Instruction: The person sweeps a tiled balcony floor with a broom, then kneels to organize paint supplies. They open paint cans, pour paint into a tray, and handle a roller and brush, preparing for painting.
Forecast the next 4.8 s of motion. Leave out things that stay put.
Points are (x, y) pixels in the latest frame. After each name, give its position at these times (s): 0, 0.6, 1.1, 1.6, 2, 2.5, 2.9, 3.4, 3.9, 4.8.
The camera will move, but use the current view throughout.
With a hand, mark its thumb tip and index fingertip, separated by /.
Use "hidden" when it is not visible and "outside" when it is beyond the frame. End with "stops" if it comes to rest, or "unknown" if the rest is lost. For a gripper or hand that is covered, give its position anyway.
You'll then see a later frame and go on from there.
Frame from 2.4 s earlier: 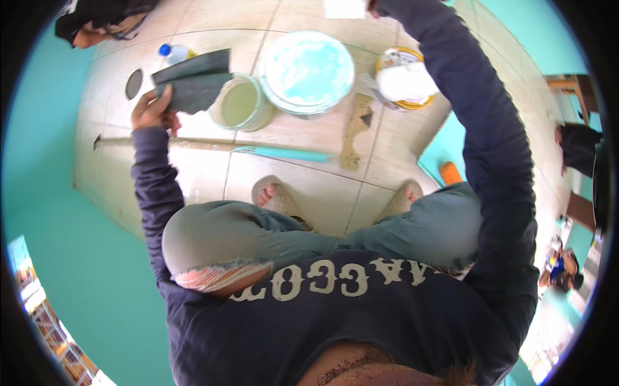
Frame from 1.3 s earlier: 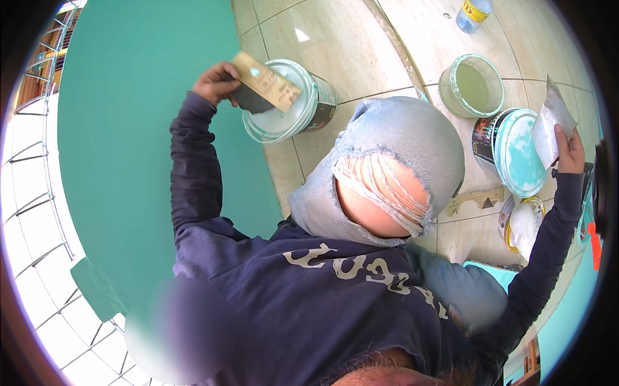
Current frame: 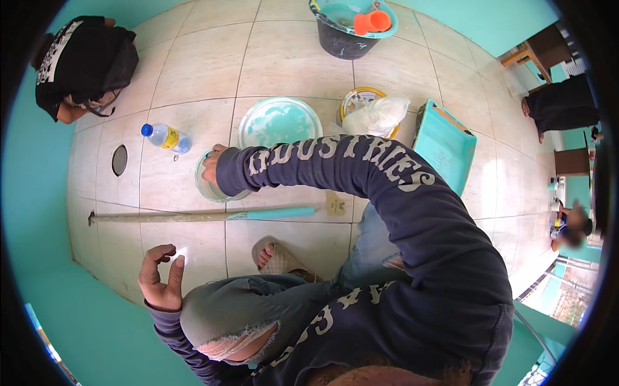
orange roller sleeve: (434, 199) (434, 199) (448, 205) (455, 195) (467, 137) (459, 123) (448, 90) stops
grey-handled paint roller: hidden hidden hidden hidden hidden (383, 13) (383, 13) (355, 1) outside outside
left hand: (184, 260)/(172, 250) (171, 170)/(171, 179) (328, 176)/(339, 139) (359, 222)/(362, 204) (362, 233)/(361, 215) (366, 193)/(349, 162) (380, 196)/(349, 162) (372, 195)/(350, 171) (368, 181)/(353, 170) (367, 183)/(352, 167)
right hand: (222, 182)/(219, 179) (350, 157)/(339, 150) (415, 223)/(425, 199) (440, 202)/(449, 177) (448, 143)/(456, 124) (440, 124)/(445, 114) (407, 34)/(404, 30) (364, 10)/(357, 8) (375, 28)/(374, 23) (382, 35)/(379, 33)

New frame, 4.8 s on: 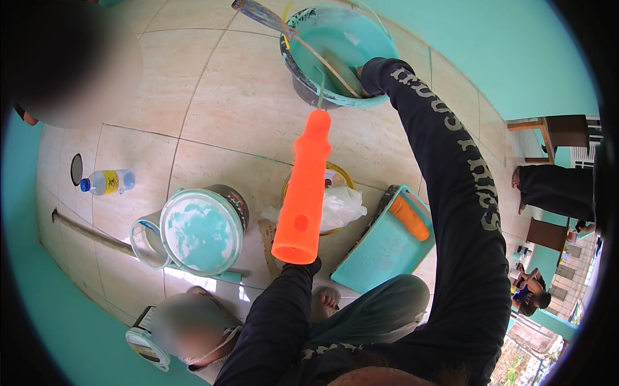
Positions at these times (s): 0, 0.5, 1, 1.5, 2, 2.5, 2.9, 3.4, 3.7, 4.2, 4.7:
bunch of paintbrushes: hidden (358, 53) (366, 61) (364, 54) (370, 74) (385, 69) (381, 81) (385, 48) (380, 63) (370, 74) (371, 81)
left hand: (306, 248)/(294, 229) (309, 247)/(297, 229) (302, 245)/(295, 228) (299, 247)/(292, 229) (306, 246)/(296, 227) (306, 246)/(298, 228) (309, 248)/(300, 230) (293, 247)/(289, 229) (302, 245)/(294, 228) (293, 245)/(289, 228) (307, 247)/(297, 229)
right hand: (371, 89)/(369, 83) (372, 65)/(358, 52) (371, 68)/(369, 54) (377, 68)/(373, 46) (380, 91)/(378, 77) (392, 85)/(392, 85) (389, 108)/(391, 93) (387, 72)/(394, 61) (384, 85)/(393, 69) (380, 98)/(390, 96) (372, 106)/(390, 93)

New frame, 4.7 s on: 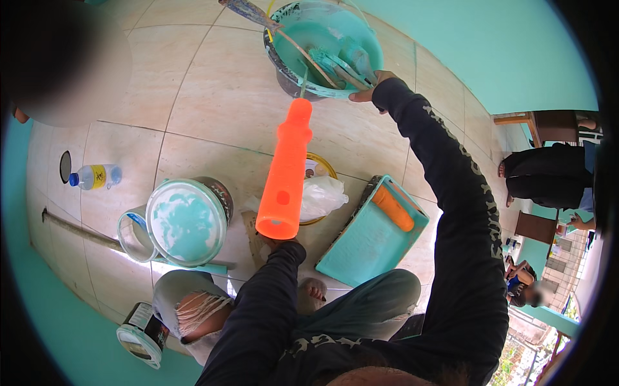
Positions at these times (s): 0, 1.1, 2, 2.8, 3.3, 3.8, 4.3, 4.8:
bunch of paintbrushes: (348, 72) (353, 68) (369, 23) (366, 20) (389, 21) (390, 20) (372, 59) (387, 79)
right hand: (350, 96)/(368, 84) (347, 94)/(355, 96) (353, 61)/(358, 67) (358, 55)/(361, 63) (370, 44)/(371, 53) (370, 44)/(370, 50) (364, 81)/(360, 94) (375, 113)/(393, 114)

